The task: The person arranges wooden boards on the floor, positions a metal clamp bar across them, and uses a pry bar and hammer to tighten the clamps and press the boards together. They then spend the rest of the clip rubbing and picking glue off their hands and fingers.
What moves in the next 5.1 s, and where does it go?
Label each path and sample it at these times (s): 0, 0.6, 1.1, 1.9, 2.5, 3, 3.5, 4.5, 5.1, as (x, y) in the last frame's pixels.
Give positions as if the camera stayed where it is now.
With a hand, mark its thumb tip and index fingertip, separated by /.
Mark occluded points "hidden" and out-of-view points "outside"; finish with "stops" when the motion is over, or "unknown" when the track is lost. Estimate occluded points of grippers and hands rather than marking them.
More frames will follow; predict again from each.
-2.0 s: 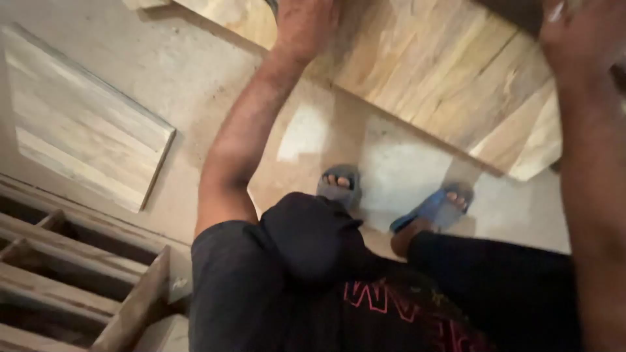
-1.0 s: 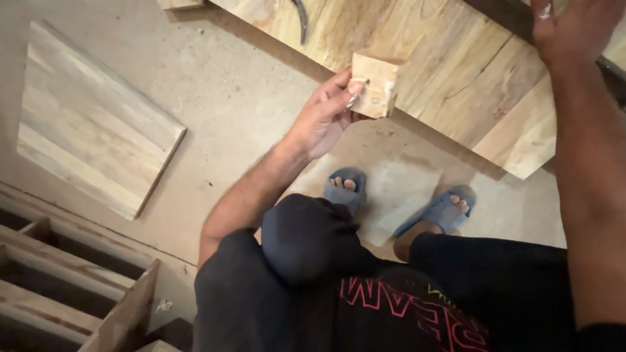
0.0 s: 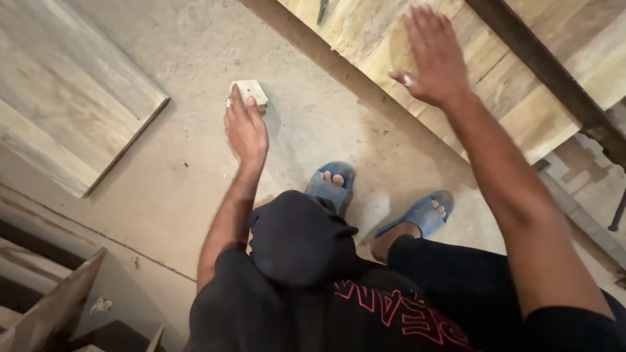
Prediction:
small wooden block: (250, 95) (233, 115) stops
left hand: (252, 101)/(235, 86) (299, 78)/(279, 51) (353, 90)/(341, 48) (399, 68)/(404, 10) (406, 49)/outside (388, 26)/outside outside outside outside
right hand: (392, 72)/(416, 12) (356, 108)/(364, 57) (382, 90)/(403, 40) (410, 119)/(420, 70) (544, 91)/(590, 62) (508, 83)/(542, 50) (533, 105)/(582, 80) (514, 100)/(541, 80) (509, 100)/(536, 81)

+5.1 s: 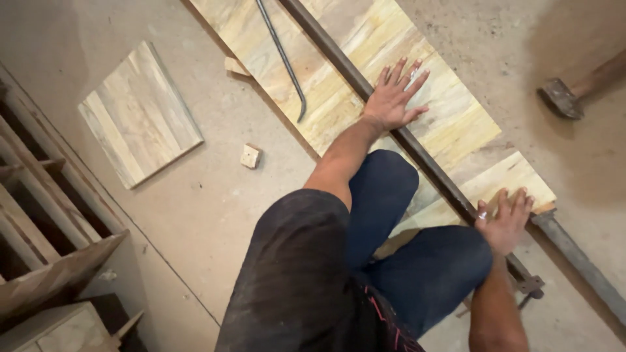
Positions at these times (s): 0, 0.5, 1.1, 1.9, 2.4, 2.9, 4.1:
left hand: (428, 109)/(428, 70) (424, 109)/(421, 72) (424, 109)/(422, 70) (428, 126)/(433, 89) (419, 131)/(424, 97) (415, 160)/(427, 113) (431, 162)/(445, 129)
right hand: (482, 200)/(504, 189) (483, 199)/(507, 189) (486, 199)/(511, 189) (479, 216)/(508, 207) (474, 217)/(502, 211) (481, 222)/(504, 214) (482, 220)/(507, 214)

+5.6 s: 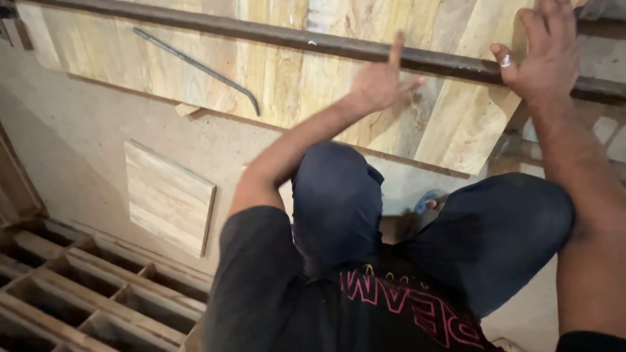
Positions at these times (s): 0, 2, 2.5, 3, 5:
bent metal pry bar: (201, 66) (201, 66) (218, 78) (233, 78) outside
right hand: (499, 57)/(524, 29) (538, 19)/outside (573, 21)/outside (537, 38)/(565, 10) outside

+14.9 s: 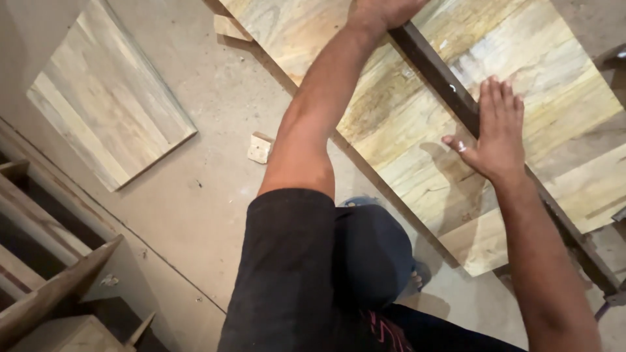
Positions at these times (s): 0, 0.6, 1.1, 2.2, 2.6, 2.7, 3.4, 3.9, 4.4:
right hand: (442, 139)/(487, 81) (500, 198)/(531, 156) (526, 210)/(565, 171) (510, 222)/(525, 187) (578, 233)/(583, 202) (614, 242)/(619, 212) unknown

